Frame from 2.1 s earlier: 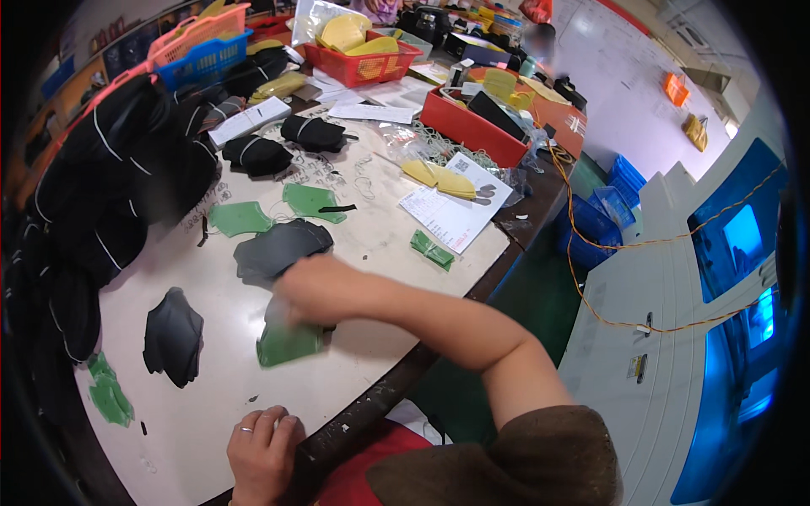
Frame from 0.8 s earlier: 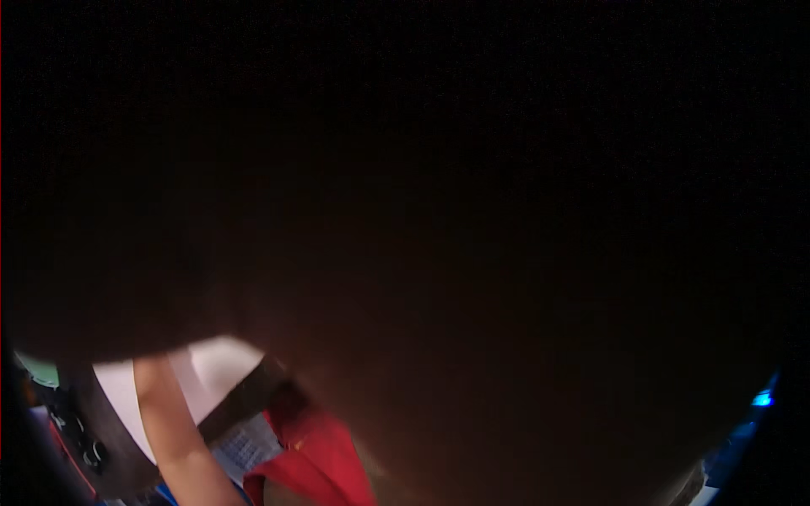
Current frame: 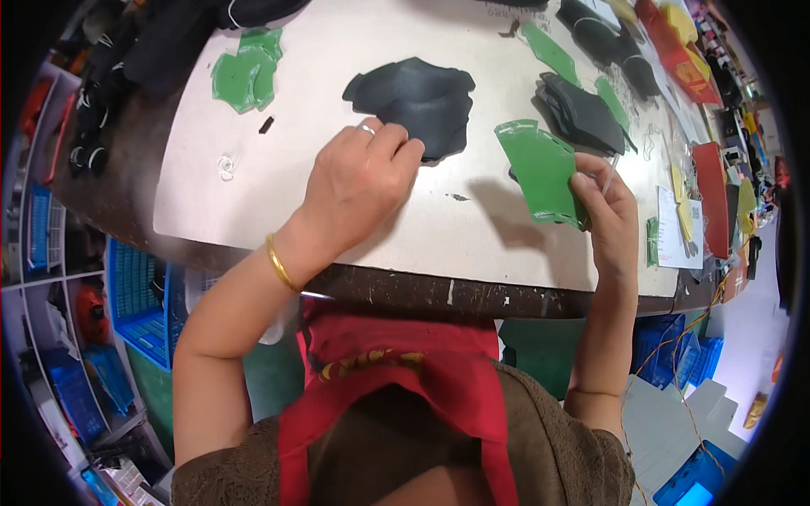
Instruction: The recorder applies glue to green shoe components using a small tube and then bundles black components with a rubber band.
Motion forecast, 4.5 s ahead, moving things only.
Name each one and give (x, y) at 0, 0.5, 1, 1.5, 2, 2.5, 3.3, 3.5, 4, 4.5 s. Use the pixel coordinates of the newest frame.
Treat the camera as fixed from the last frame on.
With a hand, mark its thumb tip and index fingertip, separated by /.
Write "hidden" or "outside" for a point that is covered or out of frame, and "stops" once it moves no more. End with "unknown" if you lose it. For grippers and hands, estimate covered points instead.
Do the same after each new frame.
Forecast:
green plastic template: (542, 172) (528, 173) (460, 241) (458, 241) (454, 236) (421, 231) (459, 231) (454, 227) (456, 228) (584, 174)
thin translucent pen tube: (611, 173) (598, 170) (513, 202) (504, 203) (517, 206) (486, 221) (553, 261) (555, 255) (555, 205) (634, 172)
black leather piece: (428, 124) (426, 128) (411, 222) hidden hidden hidden hidden hidden hidden (557, 177)
black leather piece: hidden hidden (410, 129) (410, 129) (410, 129) (410, 129) (410, 129) (410, 129) (410, 129) (441, 121)
left hand: (401, 165)/(410, 150) (392, 151)/(402, 146) (406, 282)/(418, 267) (413, 277)/(432, 259) (414, 273)/(448, 250) (453, 295)/(461, 259) (450, 275)/(471, 247) (453, 268)/(478, 240) (446, 266)/(473, 241) (411, 157)/(419, 137)
right hand: (576, 174)/(564, 157) (566, 174)/(554, 159) (489, 217)/(484, 207) (482, 219)/(483, 208) (511, 226)/(512, 207) (441, 225)/(446, 224) (504, 265)/(509, 259) (507, 255)/(524, 247) (509, 193)/(514, 187) (605, 165)/(603, 165)

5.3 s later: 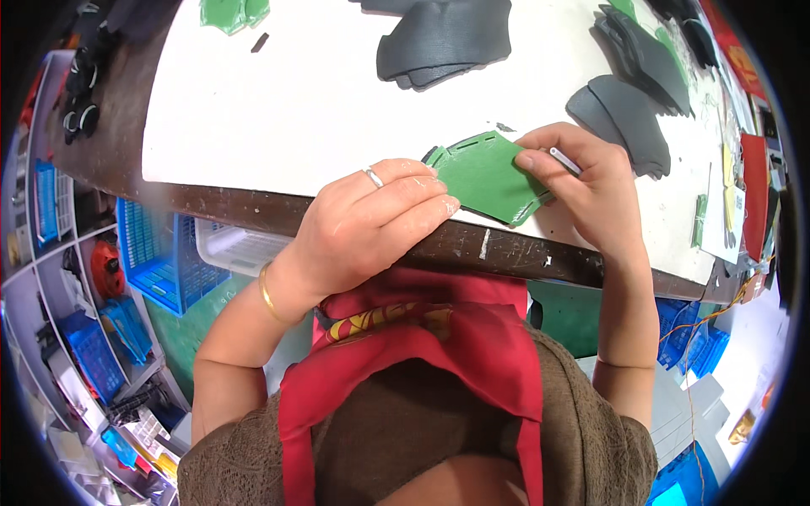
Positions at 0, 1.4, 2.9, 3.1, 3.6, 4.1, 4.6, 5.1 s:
green plastic template: (489, 177) (433, 169) (502, 181) (493, 196) (526, 165) (631, 121) (508, 178) (496, 180)
thin translucent pen tube: (564, 161) (503, 150) (538, 128) (529, 174) (614, 187) (705, 177) (612, 173) (558, 161)
black leather piece: (430, 156) hidden hidden hidden (492, 110) (569, 110) (635, 117) (635, 117)
black leather piece: (445, 38) (445, 38) (445, 38) (445, 38) (445, 38) (464, 33) (472, 207) hidden
left hand: (425, 219)/(443, 204) (476, 248)/(477, 221) (463, 207)/(493, 188) (464, 204)/(488, 188) (462, 201)/(484, 184) (406, 63)/(428, 44) (436, 232)/(457, 218) (441, 230)/(466, 207)
right hand: (523, 157)/(525, 146) (444, 160)/(449, 153) (537, 142)/(542, 140) (516, 202)/(534, 178) (591, 164)/(588, 162) (677, 137)/(667, 125) (558, 154)/(551, 148) (535, 162)/(537, 147)

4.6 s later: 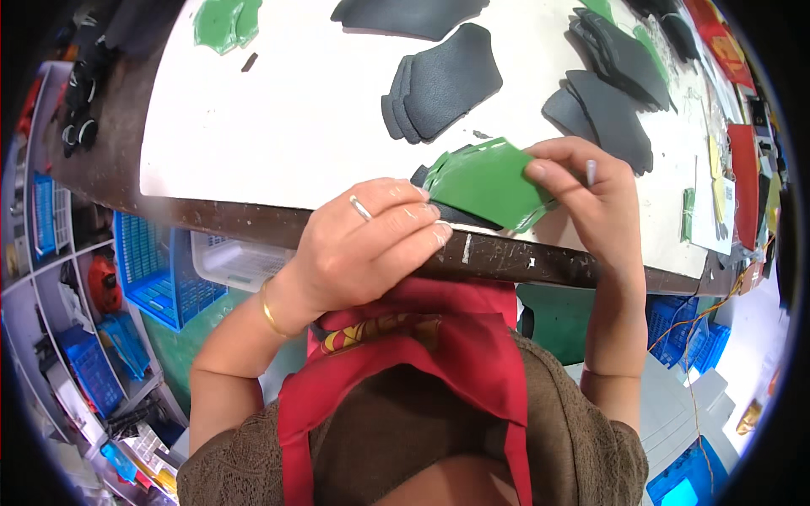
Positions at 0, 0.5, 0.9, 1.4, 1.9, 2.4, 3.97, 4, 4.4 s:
green plastic template: (489, 185) (476, 188) (476, 182) (420, 188) (476, 182) (476, 177) (485, 187) (493, 184) (642, 118)
thin translucent pen tube: (591, 173) (537, 166) (555, 164) (486, 157) (535, 137) (592, 228) (514, 161) (510, 155) (536, 156)
black leather piece: (453, 214) hidden hidden hidden hidden hidden hidden hidden (601, 116)
left hand: (420, 240)/(439, 226) (425, 238)/(448, 215) (429, 235)/(460, 205) (470, 258)/(482, 213) (470, 238)/(487, 206) (466, 219)/(496, 181) (465, 230)/(479, 216) (468, 226)/(482, 212) (409, 120)/(415, 93)
right hand: (536, 159)/(530, 154) (514, 168)/(517, 154) (544, 162)/(547, 144) (431, 185)/(446, 179) (478, 136)/(507, 132) (526, 220)/(540, 211) (522, 157)/(526, 145) (539, 159)/(538, 146) (674, 126)/(660, 114)

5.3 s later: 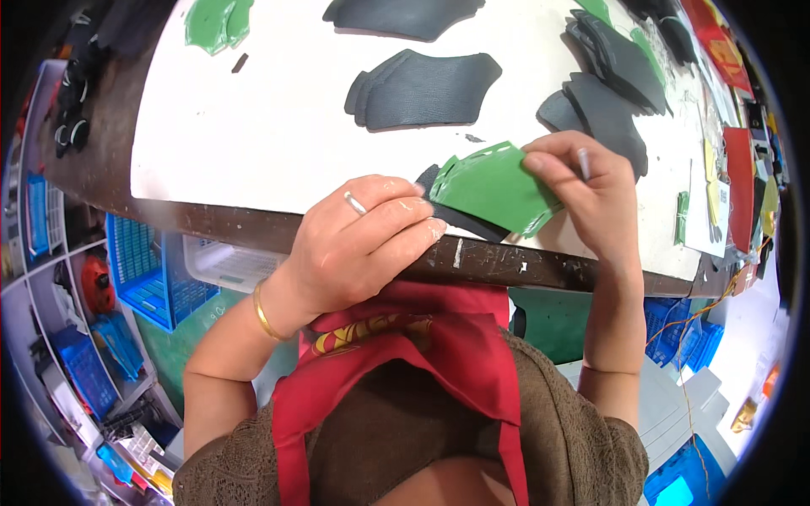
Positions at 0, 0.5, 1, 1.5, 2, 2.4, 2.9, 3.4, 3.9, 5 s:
green plastic template: (496, 190) (478, 195) (484, 193) (430, 195) (480, 183) (477, 181) (473, 191) (608, 123) (477, 193) (423, 190)
thin translucent pen tube: (583, 163) (541, 174) (598, 173) (494, 163) (601, 240) (617, 217) (511, 168) (688, 172) (541, 165) (501, 178)
black leather piece: (458, 218) hidden hidden hidden hidden hidden hidden hidden (608, 122) (608, 122)
black leather piece: (433, 89) (433, 89) (433, 89) (433, 89) (433, 89) (433, 89) (433, 89) (470, 108) hidden hidden
left hand: (422, 236)/(431, 219) (423, 233)/(447, 213) (437, 244)/(467, 214) (468, 263)/(475, 230) (469, 232)/(493, 205) (471, 232)/(507, 200) (464, 232)/(483, 215) (410, 168)/(438, 151) (421, 244)/(443, 223) (464, 263)/(473, 220)
right hand: (533, 156)/(528, 153) (517, 176)/(519, 166) (573, 167)/(575, 160) (442, 166)/(456, 164) (532, 234)/(539, 230) (552, 192)/(571, 191) (513, 182)/(522, 171) (650, 134)/(640, 119) (500, 164)/(503, 156) (438, 189)/(455, 186)

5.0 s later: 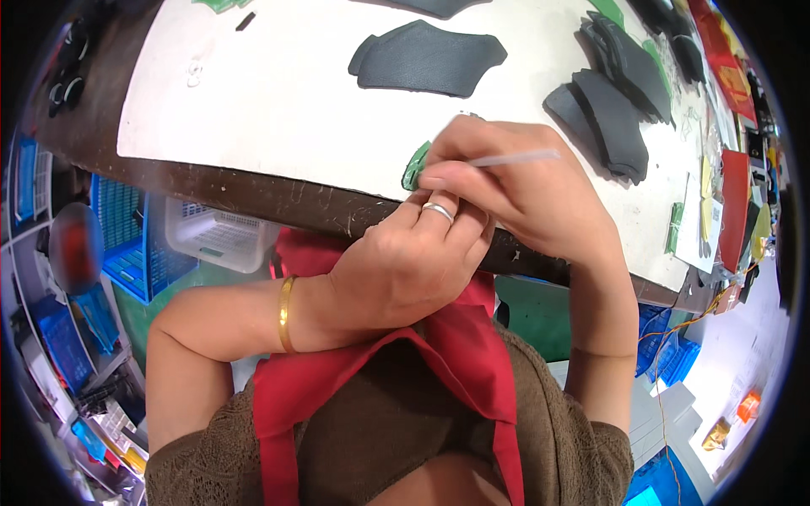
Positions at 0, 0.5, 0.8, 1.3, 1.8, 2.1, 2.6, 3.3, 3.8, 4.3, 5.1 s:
green plastic template: (419, 167) (475, 168) (474, 161) (472, 161) (472, 159) (473, 157) (597, 127) (477, 176) (467, 167) stops
thin translucent pen tube: (504, 159) (601, 129) (591, 218) (580, 171) (612, 205) (625, 206) (676, 151) (550, 153) (521, 134) (585, 123) (564, 101)
black leather piece: (430, 58) (430, 58) (430, 58) (430, 58) (430, 58) (430, 58) (446, 53) (449, 134) hidden hidden hidden
left hand: (455, 247)/(468, 203) (457, 236)/(485, 200) (462, 218)/(490, 183) (458, 216)/(488, 178) (464, 211)/(503, 171) (464, 208)/(503, 168) (428, 131)/(451, 105) (402, 218)/(424, 200) (411, 216)/(437, 192) (429, 222)/(466, 188) (461, 232)/(480, 198)
right hand: (437, 162)/(454, 164) (522, 124)/(547, 136) (527, 209)/(542, 203) (526, 142)/(546, 144) (572, 171)/(569, 172) (566, 175)/(566, 173) (626, 138)/(624, 135) (515, 149)/(515, 141) (503, 138)/(511, 131) (557, 125)/(570, 121) (516, 99)/(539, 108)

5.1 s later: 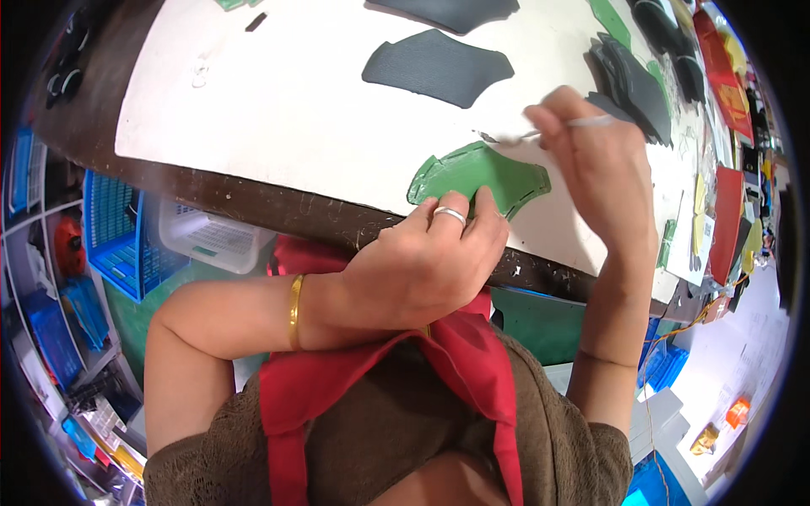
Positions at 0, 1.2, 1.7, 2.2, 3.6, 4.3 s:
green plastic template: (478, 178) (475, 178) (594, 154) (480, 186) (479, 182) (482, 172)
thin translucent pen tube: (572, 124) (510, 147) (675, 187) (543, 174) (546, 141) (595, 239)
black leather piece: (438, 67) (438, 67) (487, 174) hidden hidden hidden
left hand: (466, 245)/(484, 212) (462, 218)/(483, 200) (424, 205)/(453, 186) (417, 229)/(441, 210) (469, 245)/(488, 216) (471, 221)/(505, 189)
right hand: (526, 119)/(547, 128) (525, 146)/(532, 146) (634, 154)/(624, 149) (514, 165)/(515, 159) (487, 139)/(508, 137) (534, 214)/(554, 206)

